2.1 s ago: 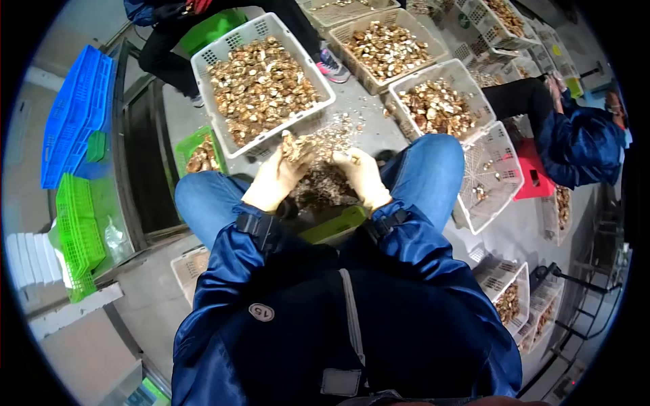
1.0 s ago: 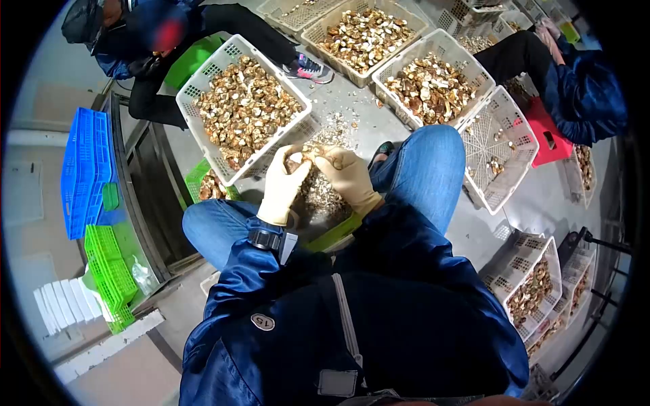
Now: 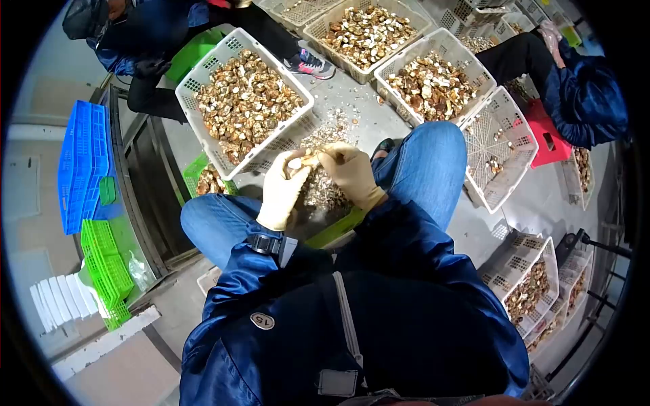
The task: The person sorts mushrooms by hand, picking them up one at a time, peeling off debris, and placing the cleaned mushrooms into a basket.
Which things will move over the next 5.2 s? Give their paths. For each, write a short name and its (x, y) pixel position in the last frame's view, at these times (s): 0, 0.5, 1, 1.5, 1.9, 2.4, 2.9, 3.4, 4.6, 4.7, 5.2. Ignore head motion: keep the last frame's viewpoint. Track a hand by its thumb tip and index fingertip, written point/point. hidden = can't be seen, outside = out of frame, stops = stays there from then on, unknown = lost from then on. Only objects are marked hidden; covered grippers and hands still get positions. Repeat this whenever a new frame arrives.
small paring knife: (327, 154) (324, 159) (320, 156) (322, 160) (321, 160) (319, 161) (317, 162) hidden (305, 187) (303, 186) (294, 176)
handful of mushrooms: (303, 161) (301, 164) (299, 162) (299, 165) (295, 163) (292, 167) (290, 170) (302, 153) hidden hidden hidden
left hand: (308, 169)/(303, 151) (306, 172)/(301, 158) (299, 168)/(296, 150) (301, 173)/(298, 152) (296, 169)/(293, 154) (299, 173)/(289, 146) (297, 179)/(287, 147) (293, 146)/(300, 140) (226, 125)/(228, 113) (232, 121)/(237, 109) (248, 124)/(241, 112)
right hand: (322, 158)/(323, 162) (318, 162)/(321, 166) (314, 157)/(315, 162) (316, 162)/(319, 167) (309, 164)/(313, 170) (309, 164)/(308, 161) (308, 166)/(308, 165) (325, 176)/(330, 177) (312, 190)/(317, 189) (311, 189)/(315, 189) (296, 175)/(298, 173)

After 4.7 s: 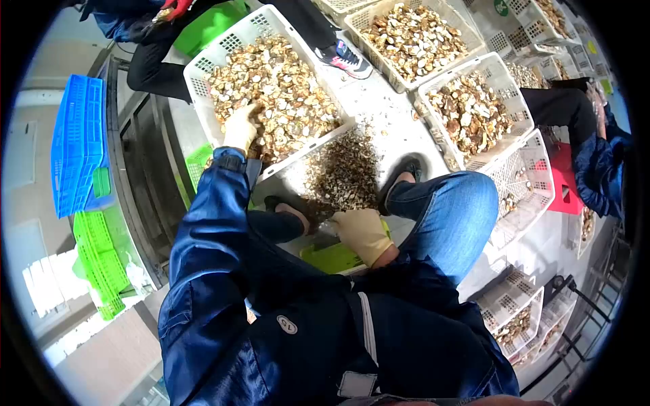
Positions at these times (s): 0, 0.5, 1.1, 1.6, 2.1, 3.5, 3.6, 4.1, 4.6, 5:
small paring knife: (329, 220) (325, 217) (352, 220) (347, 227) (342, 219) (351, 213) (350, 216) (340, 230) (349, 227) (346, 223)
handful of mushrooms: hidden (262, 132) (318, 215) (317, 219) (318, 222) (323, 225) (321, 223) (319, 231) (319, 233) (319, 239)
left hand: (250, 121)/(258, 106) (272, 136)/(265, 117) (320, 217)/(322, 203) (316, 223)/(313, 206) (312, 224)/(311, 203) (316, 224)/(321, 207) (312, 222)/(320, 205) (314, 217)/(322, 210) (309, 216)/(322, 215) (311, 219)/(323, 228)
right hand: (338, 225)/(342, 225) (328, 217)/(329, 212) (344, 224)/(346, 216) (347, 230)/(350, 232) (341, 224)/(337, 217) (345, 217)/(344, 224) (343, 221)/(342, 224) (336, 233)/(347, 238) stops

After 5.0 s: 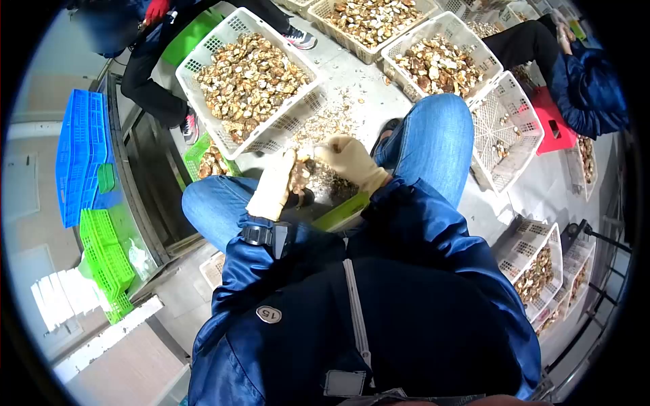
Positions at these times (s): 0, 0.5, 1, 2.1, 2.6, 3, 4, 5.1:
small paring knife: (322, 147) (323, 147) (327, 145) (320, 147) (303, 164) (297, 163) (314, 136) (322, 148)
handful of mushrooms: (301, 171) (301, 169) (302, 168) (310, 39) hidden hidden hidden hidden
handful of mushrooms: hidden hidden hidden hidden hidden (256, 93) (276, 120) (294, 154)
left hand: (289, 150)/(303, 161) (288, 149)/(301, 157) (291, 147)/(305, 157) (303, 30)/(309, 23) (229, 104)/(232, 98) (264, 99)/(261, 93) (275, 117)/(275, 107) (294, 158)/(295, 147)
right hand: (317, 151)/(329, 161) (319, 154)/(330, 163) (321, 151)/(332, 160) (318, 150)/(329, 153) (301, 168)/(307, 167) (299, 168)/(302, 165) (308, 137)/(308, 135) (317, 155)/(314, 155)

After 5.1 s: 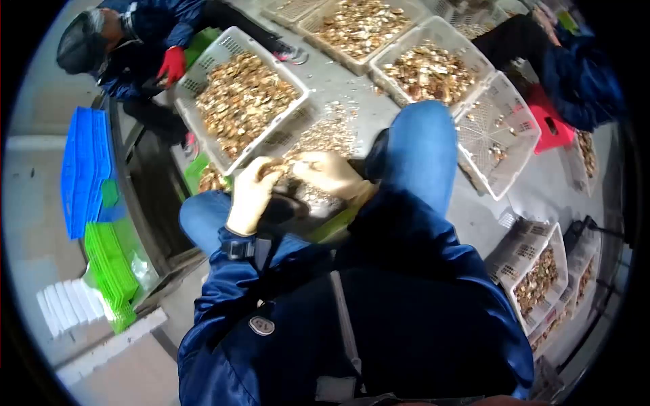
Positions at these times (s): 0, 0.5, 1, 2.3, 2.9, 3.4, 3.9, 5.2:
handful of mushrooms: (276, 171) (277, 167) (274, 166) (280, 164) (278, 166) (281, 166) (278, 171) (339, 87)
left hand: (277, 174)/(278, 164) (275, 171)/(275, 158) (279, 171)/(272, 148) (282, 168)/(274, 143) (280, 171)/(274, 159) (278, 173)/(274, 164) (282, 174)/(278, 156) (337, 96)/(336, 74)
right hand: (297, 170)/(295, 171) (298, 164)/(298, 167) (296, 167)/(297, 170) (298, 160)/(300, 164) (297, 165)/(301, 169) (299, 160)/(298, 161) (299, 164)/(298, 162) (315, 185)/(314, 180)

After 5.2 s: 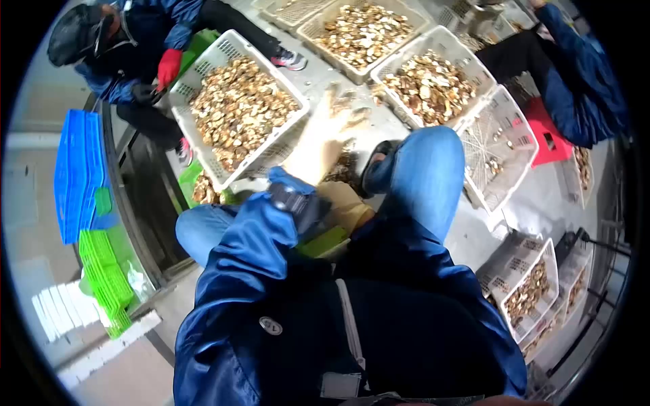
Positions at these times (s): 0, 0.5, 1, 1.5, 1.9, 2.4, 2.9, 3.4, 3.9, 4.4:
small paring knife: hidden (302, 210) (292, 208) (290, 195) (306, 178) stops
handful of mushrooms: hidden hidden hidden (245, 126) (280, 171) (281, 188) (282, 191) (278, 199) (278, 193) (281, 191)
left hand: (345, 120)/(344, 94) (228, 140)/(231, 133) (255, 124)/(251, 116) (245, 128)/(244, 118) (275, 179)/(275, 157) (286, 200)/(280, 177) (282, 201)/(277, 183) (275, 206)/(275, 187) (281, 204)/(275, 183) (284, 199)/(280, 182)
right hand: (316, 205)/(315, 199) (304, 215)/(307, 211) (296, 213)/(299, 210) (293, 199)/(301, 198) (300, 181)/(299, 171) (301, 189)/(303, 180) (300, 190)/(300, 186) (299, 192)/(303, 192) (301, 190)/(299, 188) (300, 188)/(299, 185)

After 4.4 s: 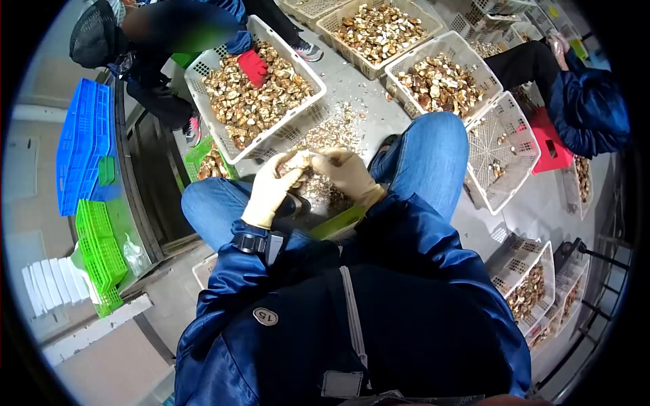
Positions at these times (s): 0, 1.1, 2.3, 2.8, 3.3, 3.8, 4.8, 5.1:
small paring knife: (323, 155) (319, 157) (320, 162) (318, 161) (321, 171) (318, 153) (300, 167) (309, 165)
handful of mushrooms: (297, 163) (297, 174) (298, 183) (297, 182) (294, 193) hidden hidden hidden
left hand: (299, 170)/(295, 155) (285, 159)/(297, 154) (290, 163)/(302, 171) (284, 156)/(304, 168) (293, 167)/(303, 184) (309, 15)/(315, 13) (270, 112)/(260, 108) (254, 119)/(262, 112)
right hand: (317, 160)/(314, 159) (315, 162)/(314, 162) (316, 163)/(323, 172) (313, 167)/(317, 173) (315, 175)/(312, 171) (317, 157)/(316, 155) (299, 172)/(302, 170) (307, 165)/(308, 163)

